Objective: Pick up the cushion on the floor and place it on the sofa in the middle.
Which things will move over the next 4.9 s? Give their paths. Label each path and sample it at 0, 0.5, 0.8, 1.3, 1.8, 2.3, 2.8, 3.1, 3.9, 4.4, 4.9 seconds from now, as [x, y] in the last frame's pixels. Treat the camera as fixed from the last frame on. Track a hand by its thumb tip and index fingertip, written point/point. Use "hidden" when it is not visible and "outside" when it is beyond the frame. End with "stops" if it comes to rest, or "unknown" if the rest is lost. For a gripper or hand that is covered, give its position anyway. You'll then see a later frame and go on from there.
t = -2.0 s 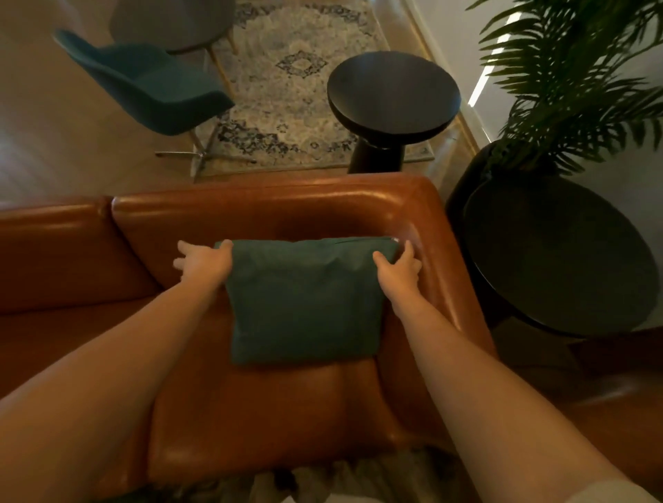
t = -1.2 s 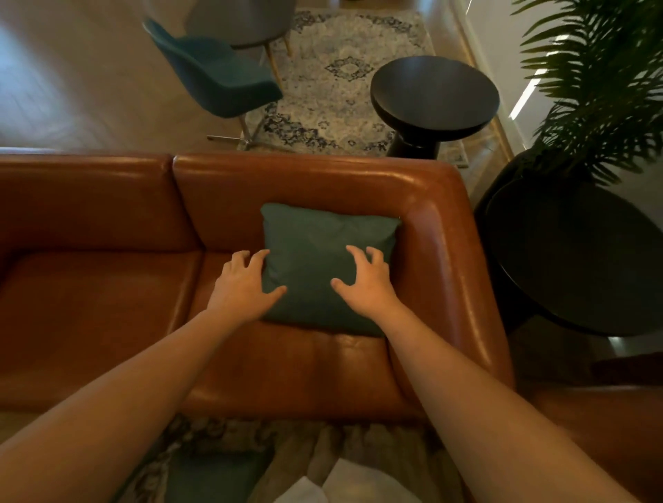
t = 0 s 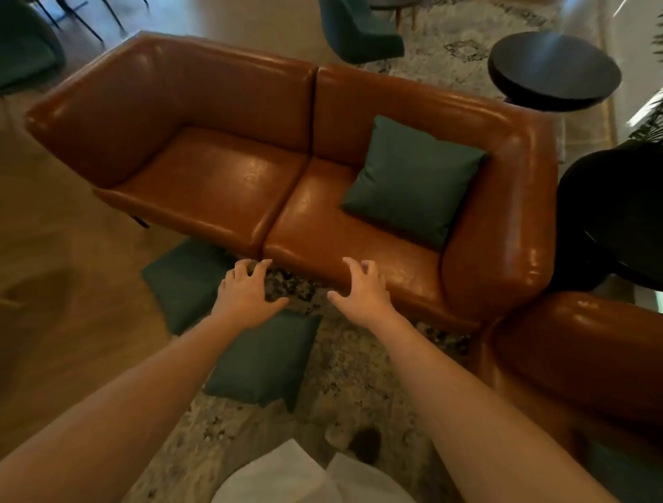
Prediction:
teal square cushion: [265, 358] [265, 358] [265, 358] [265, 358] [272, 356] [265, 345] [252, 288] [261, 275] [223, 247] [192, 231] [273, 197]
left hand: [289, 298]/[267, 258] [215, 316]/[202, 275] [167, 326]/[163, 289] [193, 341]/[188, 312] [235, 356]/[219, 338] [227, 344]/[221, 344] [183, 269]/[179, 277] [153, 221]/[148, 222] [104, 178]/[105, 194] [113, 194]/[111, 192] [204, 136]/[205, 111]
right hand: [328, 289]/[345, 257] [265, 310]/[289, 283] [223, 326]/[258, 307] [248, 352]/[281, 344] [276, 358]/[306, 362] [269, 360]/[277, 358] [225, 290]/[235, 276] [210, 271]/[205, 256] [201, 259]/[237, 254] [152, 162]/[213, 160] [260, 117]/[262, 123]

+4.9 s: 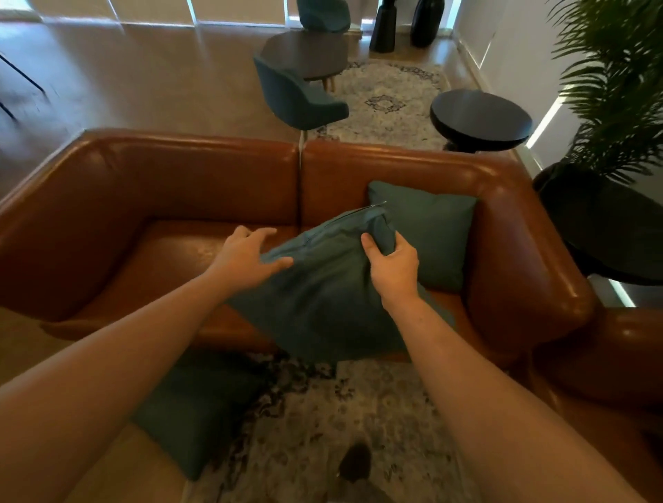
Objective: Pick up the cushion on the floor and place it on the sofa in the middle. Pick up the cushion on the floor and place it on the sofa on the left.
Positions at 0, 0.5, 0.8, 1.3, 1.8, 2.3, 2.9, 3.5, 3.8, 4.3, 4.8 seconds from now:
teal square cushion: [326, 290] [298, 249] [293, 239] [298, 241] stops
left hand: [291, 259]/[272, 228] [187, 172]/[169, 205] [233, 145]/[218, 175] [260, 133]/[234, 134] [286, 180]/[266, 171] [234, 216]/[218, 195] [188, 273]/[162, 246] [109, 313]/[89, 285] [51, 319]/[50, 288] [79, 358]/[77, 333] [146, 387]/[135, 375]
right hand: [364, 231]/[368, 236] [359, 174]/[359, 177] [357, 166]/[356, 172] [343, 154]/[357, 158] [313, 182]/[323, 175] [260, 212]/[281, 195] [223, 268]/[249, 238] [142, 319]/[181, 286] [99, 325]/[144, 300] [127, 368]/[171, 352] [195, 403]/[226, 404]

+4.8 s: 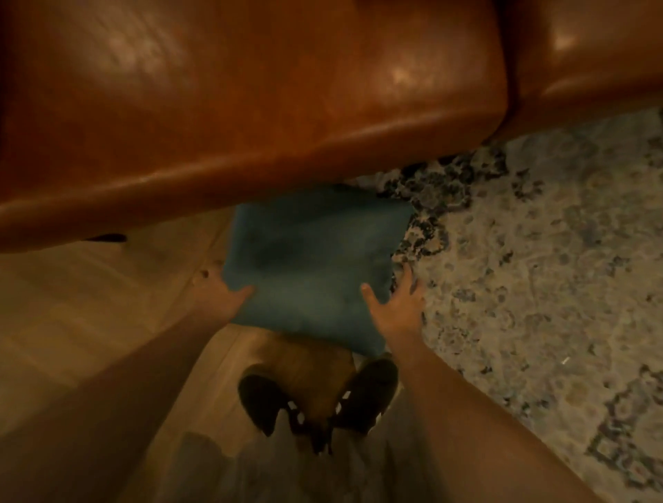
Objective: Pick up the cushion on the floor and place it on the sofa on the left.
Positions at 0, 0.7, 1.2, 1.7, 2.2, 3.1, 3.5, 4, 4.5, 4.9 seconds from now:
teal square cushion: [313, 268] [338, 305] [368, 274] hidden hidden hidden hidden hidden outside outside
left hand: [257, 285]/[218, 271] [297, 305]/[286, 319] [206, 320]/[222, 302] unknown
right hand: [362, 282]/[408, 265] [401, 309]/[406, 313] [633, 314]/[570, 321] unknown

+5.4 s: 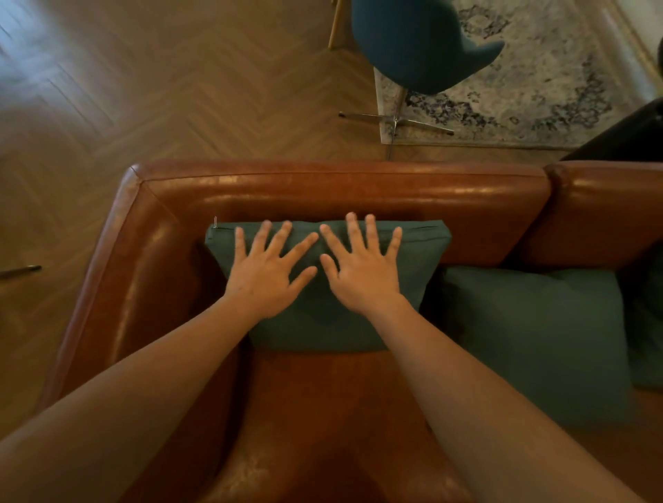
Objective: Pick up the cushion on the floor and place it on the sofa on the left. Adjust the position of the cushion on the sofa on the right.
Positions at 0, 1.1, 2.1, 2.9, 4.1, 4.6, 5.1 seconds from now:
left hand: [315, 265]/[310, 228] [252, 235]/[217, 233] [312, 338]/[257, 254] outside/[647, 460] outside outside [589, 304]/[562, 250]
right hand: [326, 254]/[332, 223] [418, 231]/[450, 236] [356, 320]/[402, 263] outside outside outside [638, 309]/[630, 270]

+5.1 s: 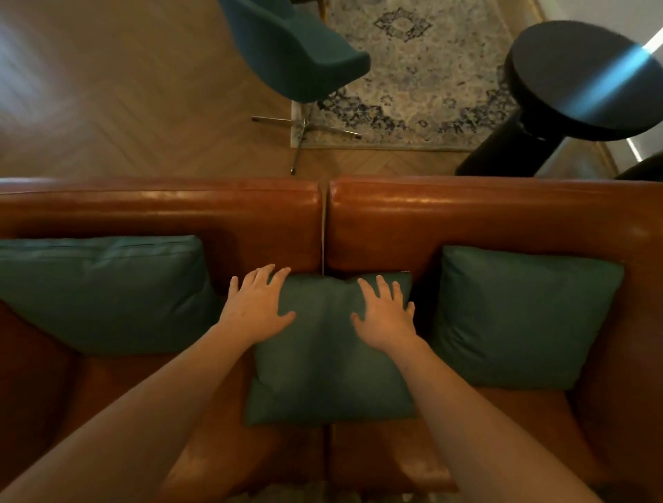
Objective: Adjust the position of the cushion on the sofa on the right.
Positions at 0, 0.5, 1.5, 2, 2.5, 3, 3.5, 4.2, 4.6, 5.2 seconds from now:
teal square cushion: [329, 348] [329, 348] [324, 331] [323, 293] [341, 298] [330, 295] [332, 292] stops
left hand: [298, 309]/[286, 260] [280, 292]/[278, 270] [264, 298]/[261, 294] [266, 281]/[269, 269] [288, 277]/[290, 268] [303, 270]/[289, 242] [270, 256]/[239, 253] [260, 256]/[240, 262] [244, 283]/[251, 290] [261, 258]/[243, 259]
right hand: [352, 311]/[363, 276] [352, 300]/[346, 275] [354, 302]/[348, 301] [351, 294]/[351, 279] [370, 288]/[369, 282] [347, 275]/[344, 250] [408, 257]/[440, 247] [418, 262]/[415, 262] [420, 282]/[407, 280] [398, 264]/[429, 261]

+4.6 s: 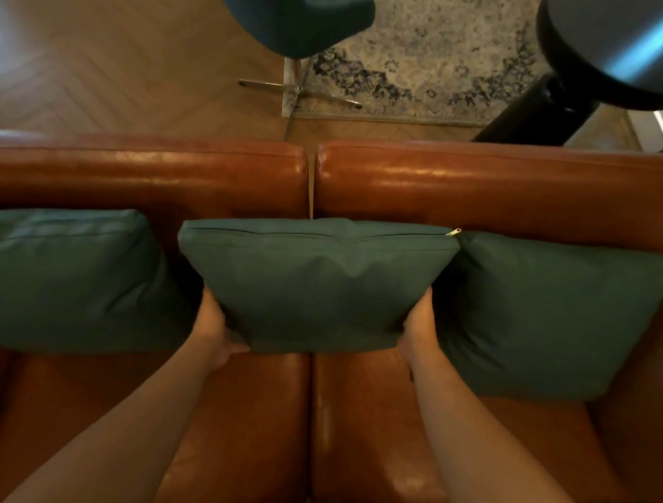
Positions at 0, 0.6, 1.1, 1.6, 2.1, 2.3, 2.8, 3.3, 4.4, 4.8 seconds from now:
left hand: [201, 274]/[217, 282] [220, 243]/[203, 242] [259, 273]/[250, 227] [251, 260]/[240, 217] [258, 270]/[233, 223] [281, 298]/[251, 232] [429, 445]/[392, 304] outside outside [638, 312]/[613, 238]
right hand: [430, 277]/[412, 274] [403, 255]/[442, 251] [333, 264]/[352, 228] [410, 246]/[425, 219] [425, 278]/[453, 239] [416, 296]/[452, 246] [488, 424]/[549, 343] outside outside outside

